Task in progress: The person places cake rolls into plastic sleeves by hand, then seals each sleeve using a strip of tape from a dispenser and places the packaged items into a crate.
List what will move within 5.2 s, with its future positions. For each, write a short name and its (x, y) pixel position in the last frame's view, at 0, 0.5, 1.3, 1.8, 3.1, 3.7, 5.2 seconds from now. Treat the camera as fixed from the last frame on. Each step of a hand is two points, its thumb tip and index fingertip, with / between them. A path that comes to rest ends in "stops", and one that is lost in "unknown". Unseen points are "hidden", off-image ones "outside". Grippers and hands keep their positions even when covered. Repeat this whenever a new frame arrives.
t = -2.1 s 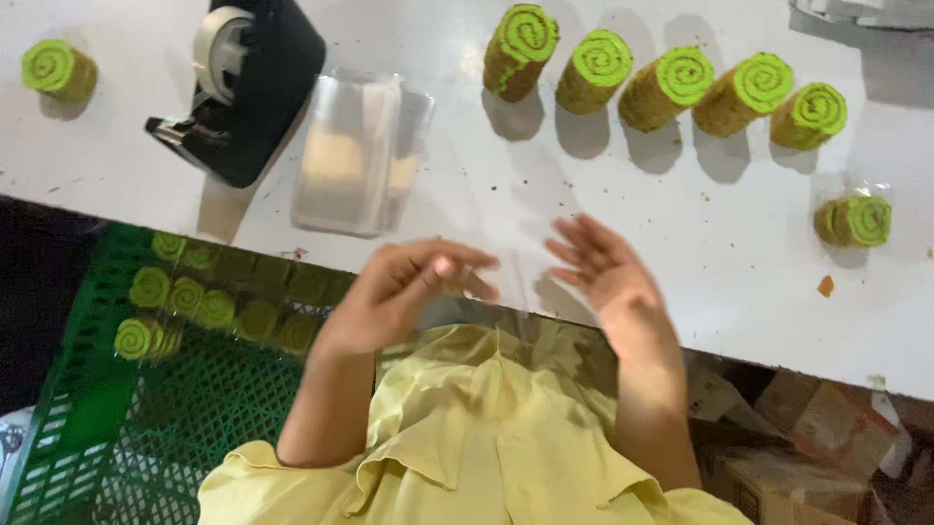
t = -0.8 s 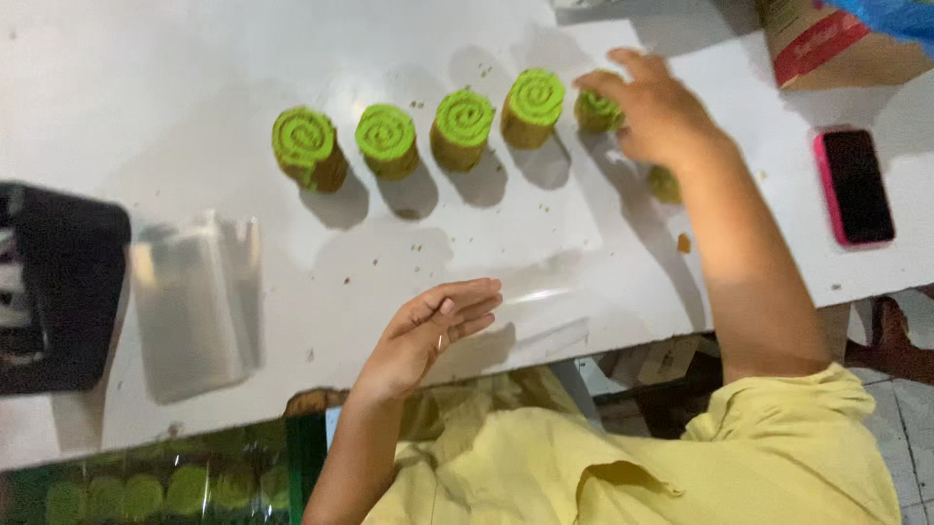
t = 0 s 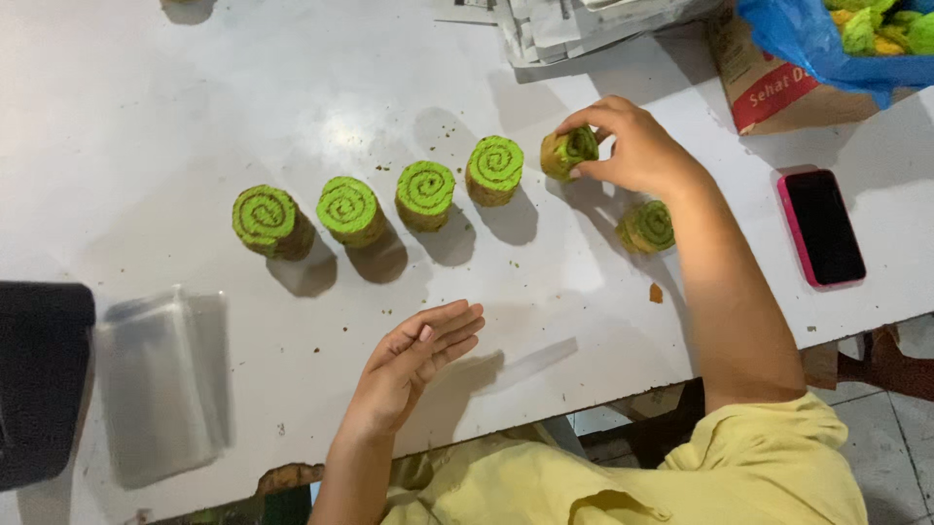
green cake roll slice: (574, 146) (574, 139) (443, 367) (420, 375) (426, 404) (423, 402) (431, 378)
clear plastic sleeve: (499, 332) (471, 338) (413, 432) (439, 382) (440, 392) (433, 397) (435, 374)
left hand: (430, 331)/(463, 308) (406, 341)/(439, 312) (323, 505)/(421, 372) (423, 387)/(411, 331) (433, 401)/(419, 349) (447, 420)/(422, 350) (410, 390)/(414, 371)
right hand: (579, 173)/(560, 134) (576, 165)/(566, 121) (441, 404)/(446, 330) (440, 363)/(441, 336) (453, 413)/(457, 431) (426, 471)/(450, 420) (430, 394)/(437, 373)

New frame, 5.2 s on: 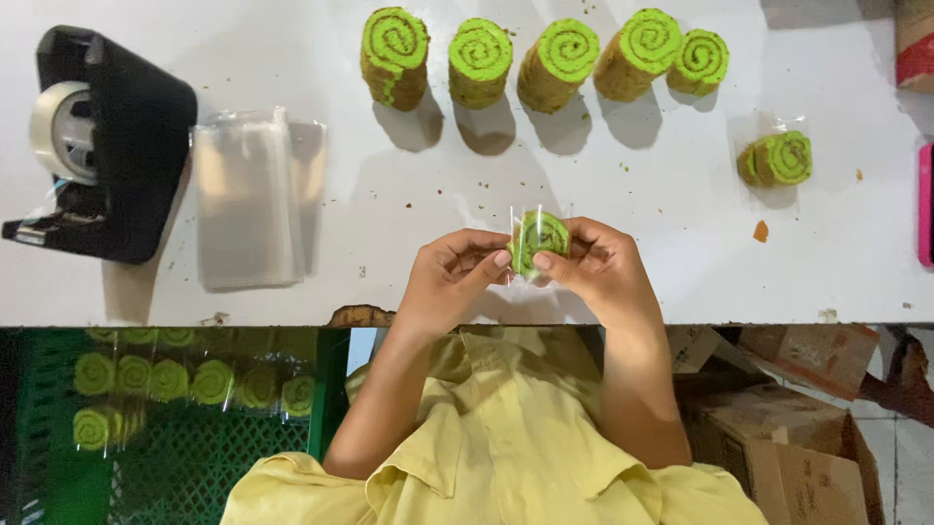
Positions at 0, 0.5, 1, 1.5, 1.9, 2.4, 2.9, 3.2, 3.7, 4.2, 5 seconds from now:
green cake roll slice: (540, 242) (444, 248) (341, 268) (349, 251) (359, 245) (382, 239) (433, 259) (502, 266) (581, 293) (657, 303) (815, 139)
clear plastic sleeve: (537, 245) (435, 254) (324, 277) (331, 259) (341, 253) (364, 248) (417, 266) (497, 272) (584, 303) (665, 312) (817, 139)
strip of clear tape: hidden hidden hidden (39, 207) (45, 226) (103, 271) (346, 325) (464, 301) (562, 312) hidden hidden
left hand: (508, 254)/(511, 241) (406, 269)/(407, 251) (29, 203)/(31, 195) (15, 186)/(26, 212) (31, 233)/(41, 268) (101, 278)/(99, 273) (345, 326)/(352, 311) (458, 310)/(461, 277) (553, 310)/(540, 241) (651, 333)/(615, 176) (590, 283)/(605, 207)
right hand: (531, 261)/(538, 244) (423, 265)/(436, 253) (330, 285)/(333, 271) (329, 271)/(327, 251) (336, 267)/(332, 247) (352, 263)/(365, 244) (403, 287)/(423, 270) (479, 294)/(500, 275) (576, 315)/(584, 297) (660, 331)/(649, 304) (788, 174)/(820, 154)

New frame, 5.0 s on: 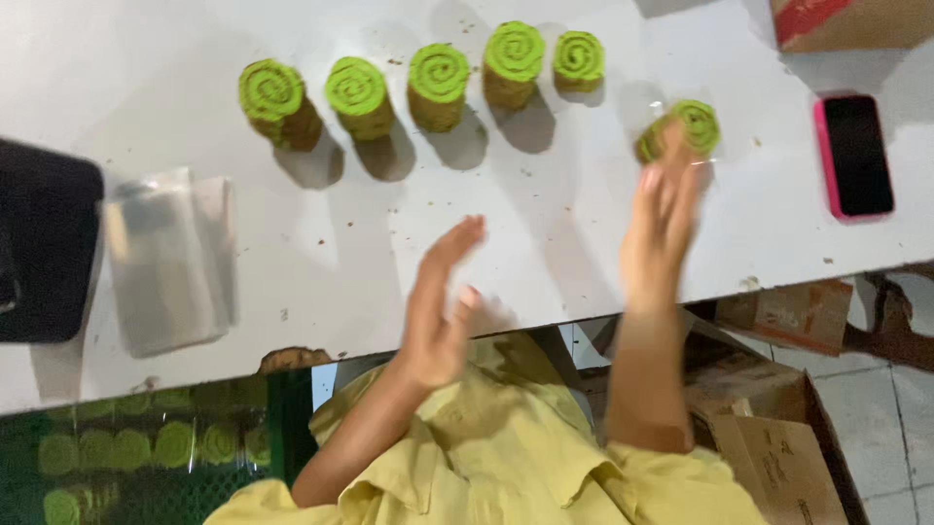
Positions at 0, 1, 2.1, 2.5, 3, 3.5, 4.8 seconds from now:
green cake roll slice: (578, 57) (578, 57) (578, 57) (578, 57) (592, 59) (592, 57) (435, 244)
clear plastic sleeve: hidden (164, 264) (472, 292) (463, 257) (474, 235) (468, 247) (411, 270)
left hand: (458, 306)/(478, 227) (177, 295)/(172, 286) (432, 303)/(462, 257) (422, 295)/(443, 233) (424, 277)/(449, 221) (419, 281)/(444, 222) (340, 298)/(419, 217)
right hand: (650, 167)/(687, 141) (444, 298)/(333, 323) (515, 271)/(513, 250) (623, 96)/(586, 26) (589, 99)/(575, 47) (594, 78)/(587, 40) (417, 264)/(440, 203)

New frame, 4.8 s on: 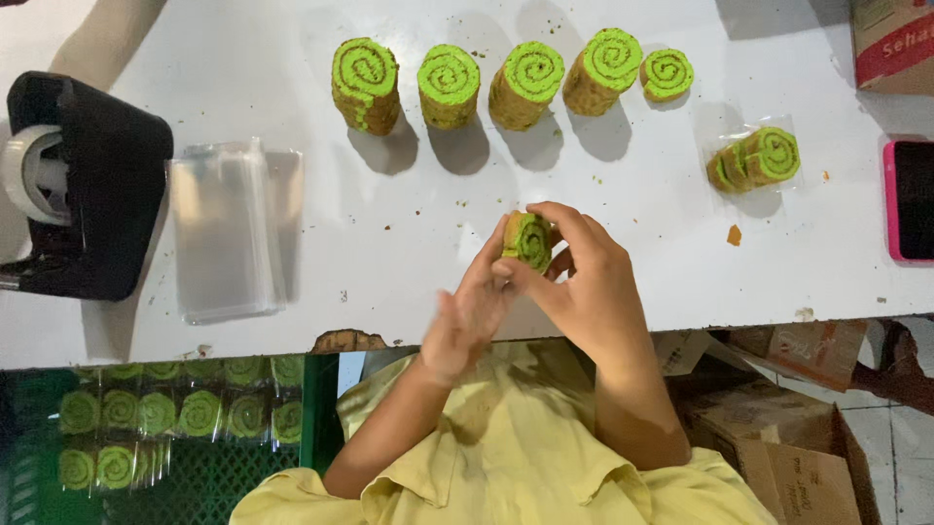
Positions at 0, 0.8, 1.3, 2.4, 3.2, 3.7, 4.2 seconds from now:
green cake roll slice: (527, 242) (513, 263) (509, 268) (511, 282) (513, 285) (516, 275) (524, 274)
clear plastic sleeve: (499, 265) (510, 279) (505, 272) (511, 278) (513, 288) (513, 278) (524, 271)
left hand: (432, 286)/(506, 213) (496, 274)/(499, 234) (500, 276)/(502, 239) (515, 282)/(514, 243) (513, 296)/(512, 246) (511, 294)/(496, 237) (504, 282)/(504, 270)
right hand: (502, 260)/(531, 202) (521, 298)/(539, 237) (523, 298)/(533, 250) (539, 295)/(540, 317) (508, 341)/(525, 311) (522, 288)/(524, 261) (526, 277)/(538, 260)

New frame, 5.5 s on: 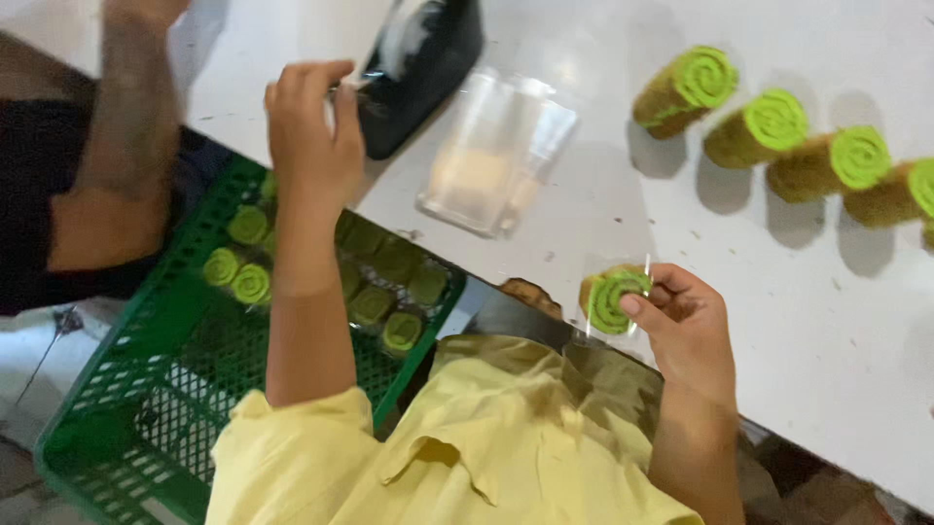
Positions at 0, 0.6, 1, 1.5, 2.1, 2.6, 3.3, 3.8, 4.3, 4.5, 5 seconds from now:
green cake roll slice: (614, 298) (592, 288) (590, 289) (599, 294) (619, 305) (673, 343) (726, 370) (791, 405) outside outside outside
clear plastic sleeve: (616, 298) (595, 284) (592, 286) (601, 292) (620, 302) (668, 344) (718, 370) (776, 400) outside outside outside
strip of clear tape: hidden (381, 67) (356, 104) (443, 194) (565, 318) (667, 352) (700, 357) hidden hidden hidden hidden
left hand: (343, 82)/(353, 68) (368, 73)/(360, 84) (346, 109)/(346, 122) (339, 136)/(343, 140) (528, 313)/(560, 313) (646, 351)/(717, 328) (690, 360)/(724, 291) (817, 408)/(807, 367) (784, 338)/(780, 339) (774, 324)/(775, 323) (795, 345)/(801, 343)
right hand: (625, 302)/(630, 282) (607, 289)/(609, 270) (606, 292)/(606, 267) (614, 299)/(619, 273) (625, 312)/(645, 291) (669, 348)/(693, 329) (705, 384)/(741, 364) (784, 407)/(795, 383) outside outside outside

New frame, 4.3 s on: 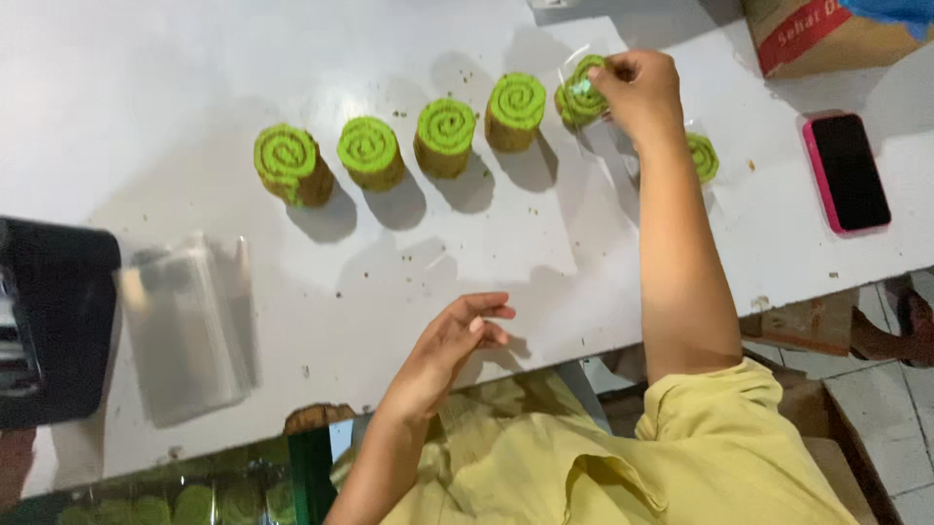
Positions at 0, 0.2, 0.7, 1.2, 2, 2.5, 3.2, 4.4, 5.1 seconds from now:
green cake roll slice: (585, 89) (670, 85) (700, 146) (682, 154) (672, 162) stops
green cake roll slice: (582, 104) (582, 104) (582, 104) (582, 104) (582, 104) (582, 104) (582, 104) (586, 101) (519, 261)
clear plastic sleeve: (584, 86) (667, 88) (696, 144) (680, 150) (669, 159) stops
clear plastic sleeve: hidden hidden hidden hidden hidden (175, 333) (347, 453) (471, 323) (441, 323)
left hand: (482, 317)/(506, 300) (469, 312)/(489, 294) (493, 317)/(512, 298) (487, 327)/(505, 306) (505, 430)/(512, 323) (200, 373)/(174, 340) (306, 459)/(342, 444) (451, 324)/(476, 283) (421, 330)/(453, 273)
right hand: (593, 68)/(593, 74) (677, 74)/(677, 54) (663, 143)/(718, 116) (632, 186)/(716, 118) (547, 346)/(458, 343) (495, 347)/(376, 405) (453, 399)/(403, 332) (595, 136)/(560, 74) (520, 300)/(507, 230)

